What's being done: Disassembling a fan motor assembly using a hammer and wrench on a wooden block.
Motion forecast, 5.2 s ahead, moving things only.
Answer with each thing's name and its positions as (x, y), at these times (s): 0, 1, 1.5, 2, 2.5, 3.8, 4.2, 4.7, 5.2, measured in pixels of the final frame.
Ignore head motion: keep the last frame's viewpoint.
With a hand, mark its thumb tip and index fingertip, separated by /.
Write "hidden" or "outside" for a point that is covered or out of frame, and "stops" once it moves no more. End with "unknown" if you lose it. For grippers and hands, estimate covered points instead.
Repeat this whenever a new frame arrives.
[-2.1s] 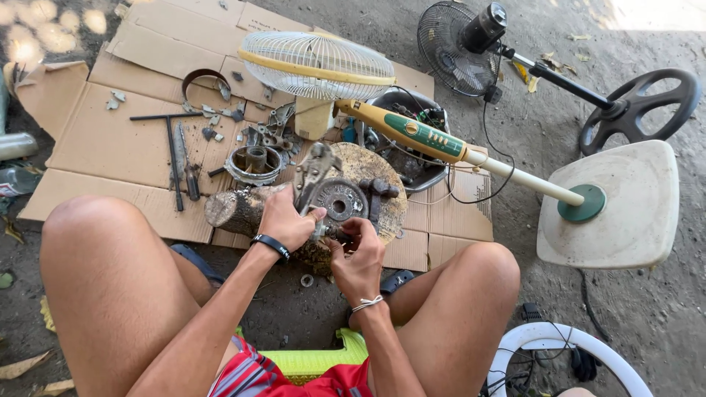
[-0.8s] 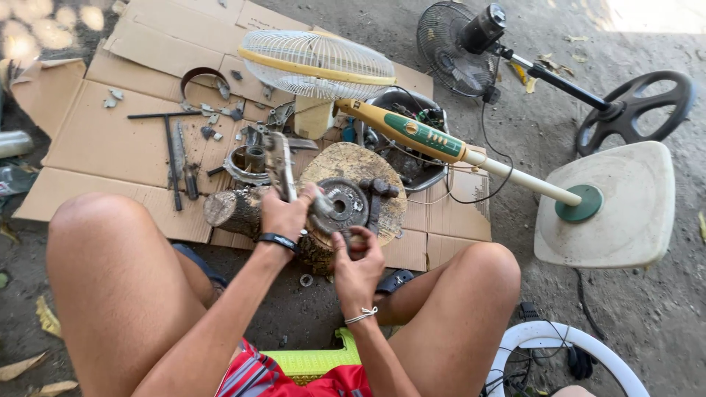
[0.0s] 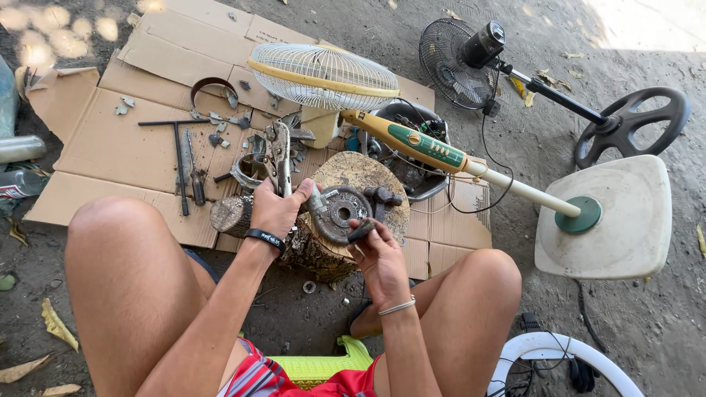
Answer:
locking pliers: (280, 160) (318, 188) (299, 177) (310, 180) (313, 182) (304, 185) (340, 205) (340, 217) (341, 216)
small grey metal motor part: (317, 202) (353, 224) (367, 223) (358, 220) (361, 217) (353, 211) (363, 208) stops
left hand: (314, 184)/(300, 187) (351, 209)/(337, 215) (329, 197)/(318, 196) (336, 206)/(323, 205) (338, 212)/(322, 212) (324, 230)/(315, 214) (321, 247)/(325, 244) (307, 242)/(312, 238) (307, 241)/(313, 238)
right hand: (377, 230)/(371, 218) (354, 229)/(347, 228) (379, 220)/(357, 239) (368, 227)/(355, 230) (364, 227)/(355, 226) (356, 219)/(356, 222) (377, 237)/(382, 234) (363, 249)/(379, 247) (362, 248)/(380, 246)

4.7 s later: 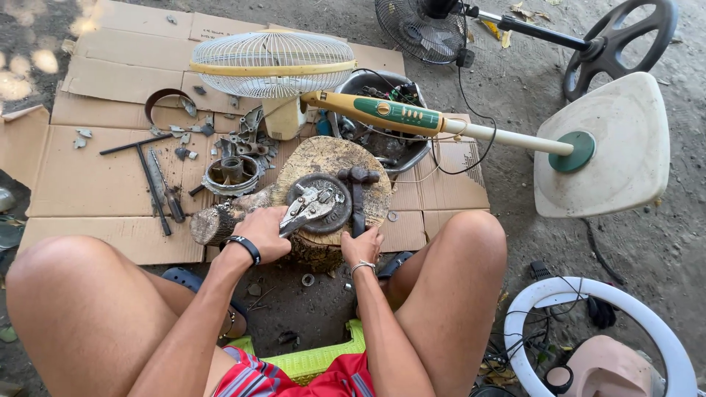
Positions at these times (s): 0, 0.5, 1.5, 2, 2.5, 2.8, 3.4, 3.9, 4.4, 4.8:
locking pliers: (306, 210) (306, 209) (315, 208) (317, 210) (315, 210) (315, 212) (320, 213) (320, 216) (320, 221) (311, 215)
ball-peen hammer: (357, 202) (359, 203) (377, 205) (379, 201) (383, 201) (380, 203) (385, 195) (408, 229) (370, 255) (373, 243)
left hand: (276, 241)/(282, 236) (275, 240)/(282, 236) (290, 232)/(292, 222) (288, 236)/(293, 224) (287, 236)/(290, 224) (287, 237)/(291, 224) (295, 236)/(295, 225) (288, 232)/(286, 227) (287, 241)/(285, 234) (280, 238)/(279, 228)
right hand: (347, 235)/(365, 230) (345, 235)/(364, 229) (359, 223)/(359, 238) (362, 220)/(363, 235) (364, 220)/(365, 234) (362, 223)/(363, 236) (370, 220)/(369, 220) (372, 263)/(377, 273) (356, 288)/(357, 292) (355, 275)/(357, 282)

